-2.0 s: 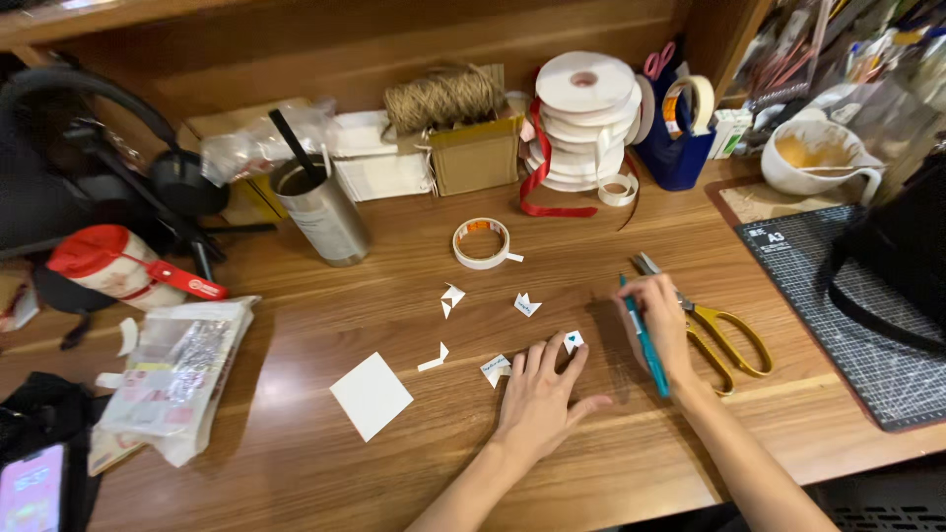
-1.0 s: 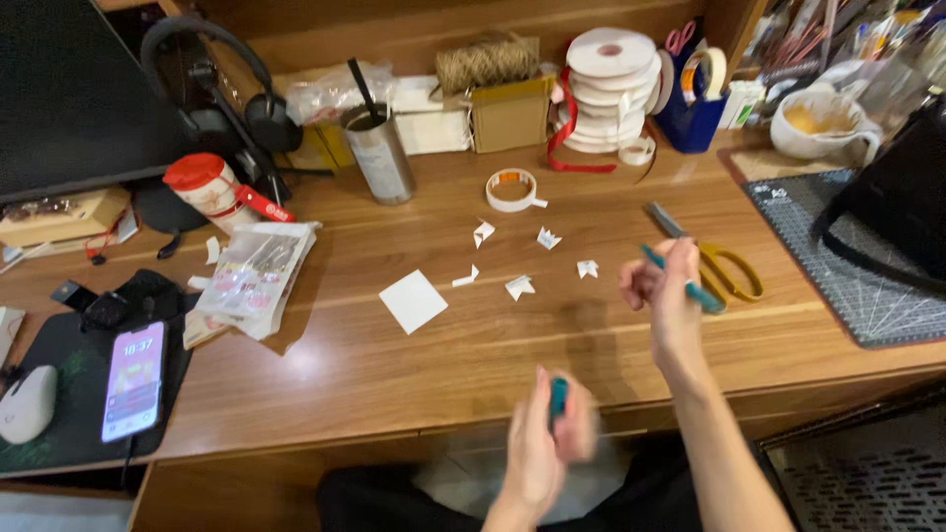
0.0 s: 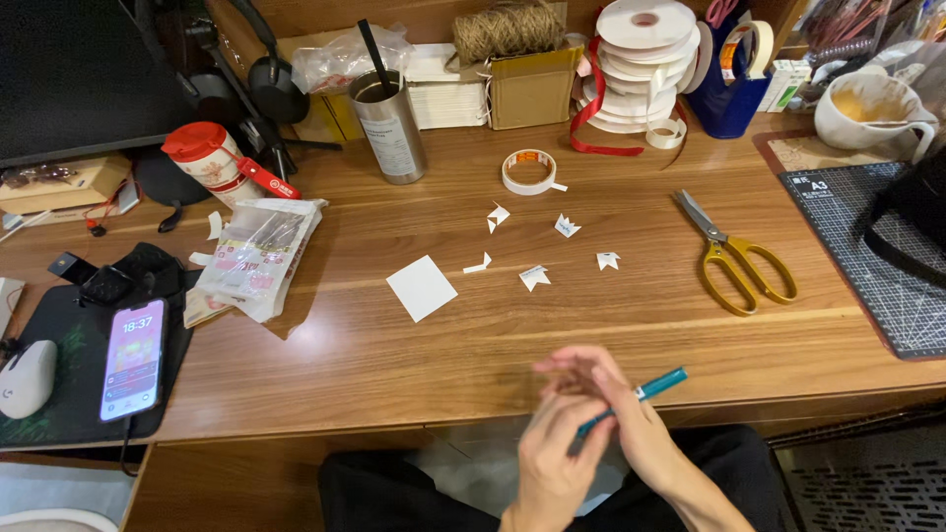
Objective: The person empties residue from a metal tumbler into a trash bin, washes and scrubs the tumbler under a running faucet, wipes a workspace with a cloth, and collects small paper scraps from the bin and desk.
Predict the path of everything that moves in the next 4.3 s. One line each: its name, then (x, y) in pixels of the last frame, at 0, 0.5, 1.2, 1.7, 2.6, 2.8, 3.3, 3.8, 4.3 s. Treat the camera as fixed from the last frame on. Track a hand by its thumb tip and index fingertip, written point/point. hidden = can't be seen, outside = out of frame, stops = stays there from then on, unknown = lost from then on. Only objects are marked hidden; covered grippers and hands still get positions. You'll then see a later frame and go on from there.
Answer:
teal pen: (636, 398) (710, 307) (689, 242) stops
white paper square: (421, 288) (421, 288) (421, 288) (421, 288) (421, 288) (421, 288) (421, 288) (420, 283) (480, 361)
bunch of white paper scraps: (511, 233) (511, 233) (535, 225) (562, 243) (445, 363) (441, 378) (451, 440) (438, 431) (411, 406)
left hand: (607, 415)/(606, 406) (576, 328)/(570, 319) (523, 231)/(512, 201) (499, 317)/(485, 292) (478, 418)/(525, 417) (476, 421)/(523, 416) (474, 403)/(493, 394) (455, 407)/(444, 423) (419, 361)/(419, 378)
right hand: (598, 370)/(554, 362) (678, 274)/(669, 285) (560, 196)/(553, 188) (565, 273)/(556, 221) (456, 318)/(440, 322) (438, 335)/(423, 343) (447, 421)/(424, 422) (420, 350)/(407, 313) (485, 408)/(458, 392)

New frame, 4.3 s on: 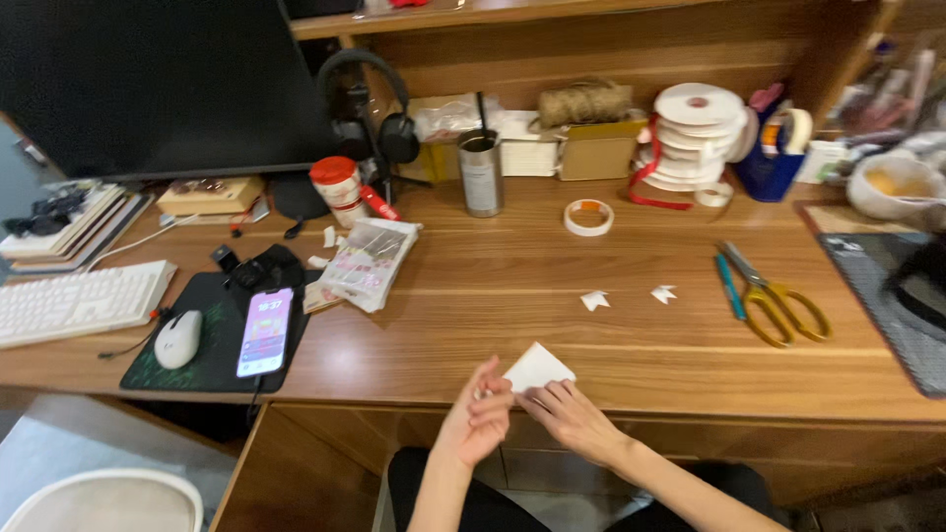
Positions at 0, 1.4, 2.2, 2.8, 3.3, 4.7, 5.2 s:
white paper square: (538, 371) outside hidden hidden hidden hidden hidden
left hand: (489, 362)/(488, 375) (889, 219)/(907, 236) outside unknown
right hand: (540, 412)/(518, 393) outside unknown

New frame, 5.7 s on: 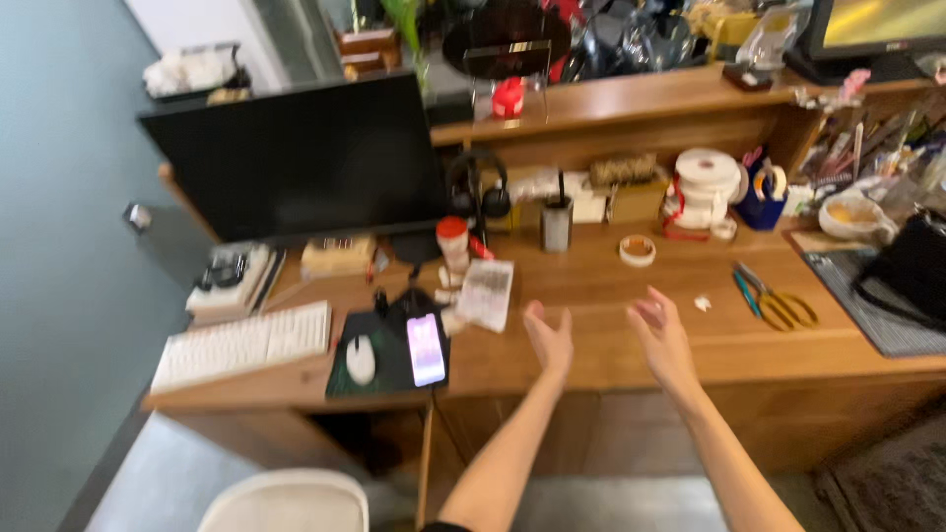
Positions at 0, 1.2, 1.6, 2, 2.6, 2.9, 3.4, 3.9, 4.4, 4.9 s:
steel tumbler: (556, 225) (543, 177) (409, 197) (232, 419) hidden hidden outside outside outside outside
black straw with white plastic spoon: (562, 188) (548, 171) (404, 156) (192, 342) hidden outside outside stops
left hand: (566, 311)/(537, 302) (562, 175)/(527, 163) (441, 206)/(383, 189) (290, 401)/(191, 427) unknown
right hand: (629, 313)/(649, 288) (546, 182)/(545, 180) (403, 172)/(412, 170) (184, 354)/(209, 341) unknown

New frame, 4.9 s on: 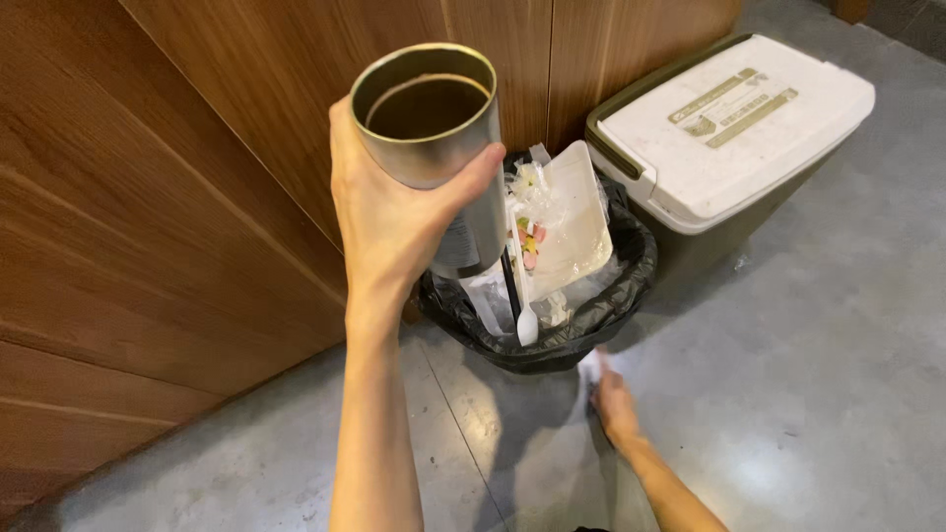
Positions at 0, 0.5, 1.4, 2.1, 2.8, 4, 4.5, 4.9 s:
steel tumbler: (440, 163) (456, 146) outside (667, 284) (670, 205) hidden hidden outside
white plastic food tray: (560, 225) (560, 225) (560, 225) (516, 216) (519, 209) hidden hidden hidden
left hand: (492, 154)/(393, 86) (513, 172)/(411, 89) unknown
right hand: (599, 397)/(602, 348) (581, 233)/(564, 184) outside (635, 322)/(637, 242) (642, 229)/(627, 155) unknown

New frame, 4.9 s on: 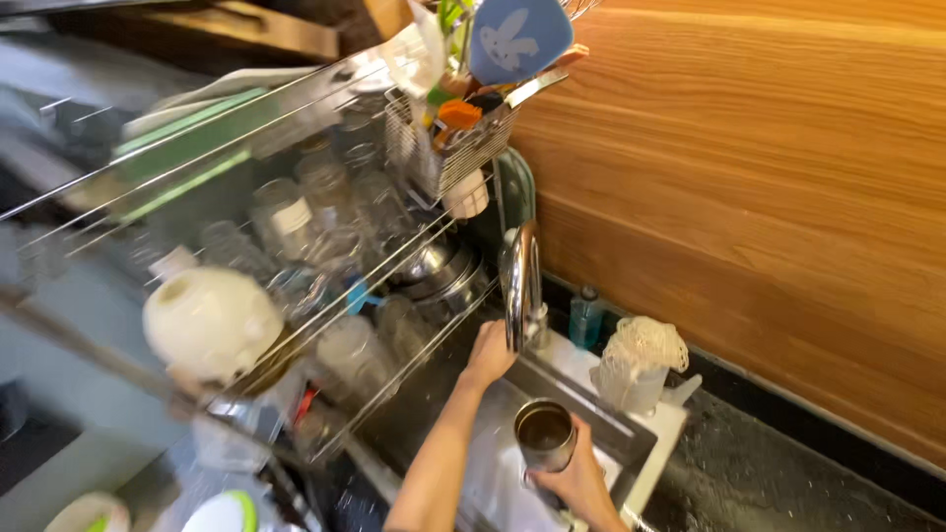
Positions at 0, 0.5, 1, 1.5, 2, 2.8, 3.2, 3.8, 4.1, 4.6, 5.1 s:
steel tumbler: (545, 448) (520, 460) (547, 468) (453, 480) (509, 469) (528, 445) (511, 456) (520, 456) (535, 462) (525, 444) (501, 499)
left hand: (520, 332)/(519, 344) (476, 381)/(486, 368) (452, 388)/(461, 387) (432, 465)/(430, 466) (495, 378)/(503, 367) (499, 375)/(499, 392) (554, 461)/(550, 455) (546, 461)/(541, 469) (547, 468)/(539, 475) (542, 437)/(554, 424) (464, 425)/(487, 457)
right hand: (526, 471)/(570, 415) (502, 470)/(534, 421) (524, 472)/(568, 430) (428, 459)/(456, 449) (492, 481)/(522, 437) (510, 466)/(544, 415) (512, 490)/(521, 423) (521, 488)/(532, 425) (523, 480)/(548, 422) (536, 446)/(541, 428) (479, 490)/(497, 457)

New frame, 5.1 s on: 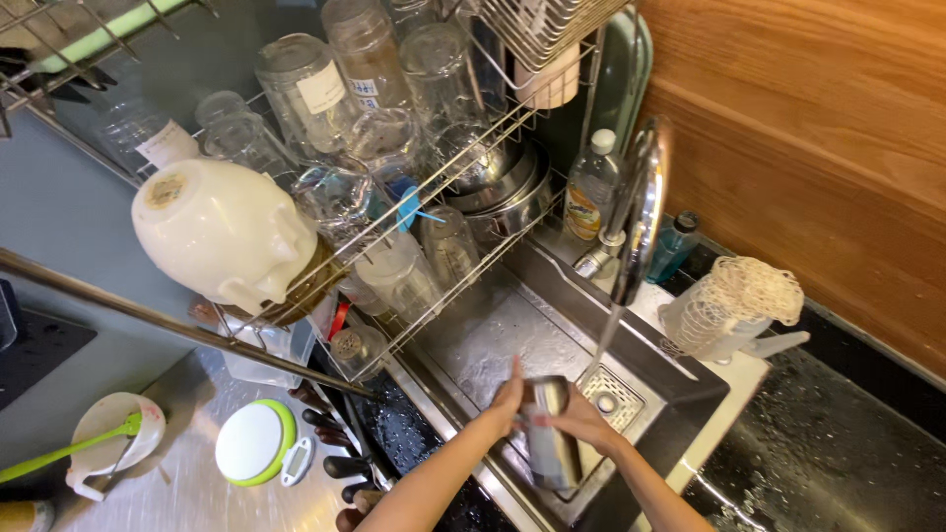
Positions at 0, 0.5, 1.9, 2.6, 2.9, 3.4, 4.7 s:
steel tumbler: (551, 432) (493, 377) (581, 416) (571, 390) (603, 386) (538, 426) (580, 421)
left hand: (514, 353)/(533, 384) (483, 326)/(473, 346) (607, 422)/(567, 353) (533, 343)/(560, 350) (534, 358)/(549, 364) (499, 339)/(500, 342) (588, 356)/(594, 373)
right hand: (531, 424)/(546, 387) (500, 325)/(483, 358) (623, 374)/(598, 353) (549, 419)/(596, 374) (570, 410)/(635, 366) (513, 423)/(530, 397) (585, 414)/(602, 395)

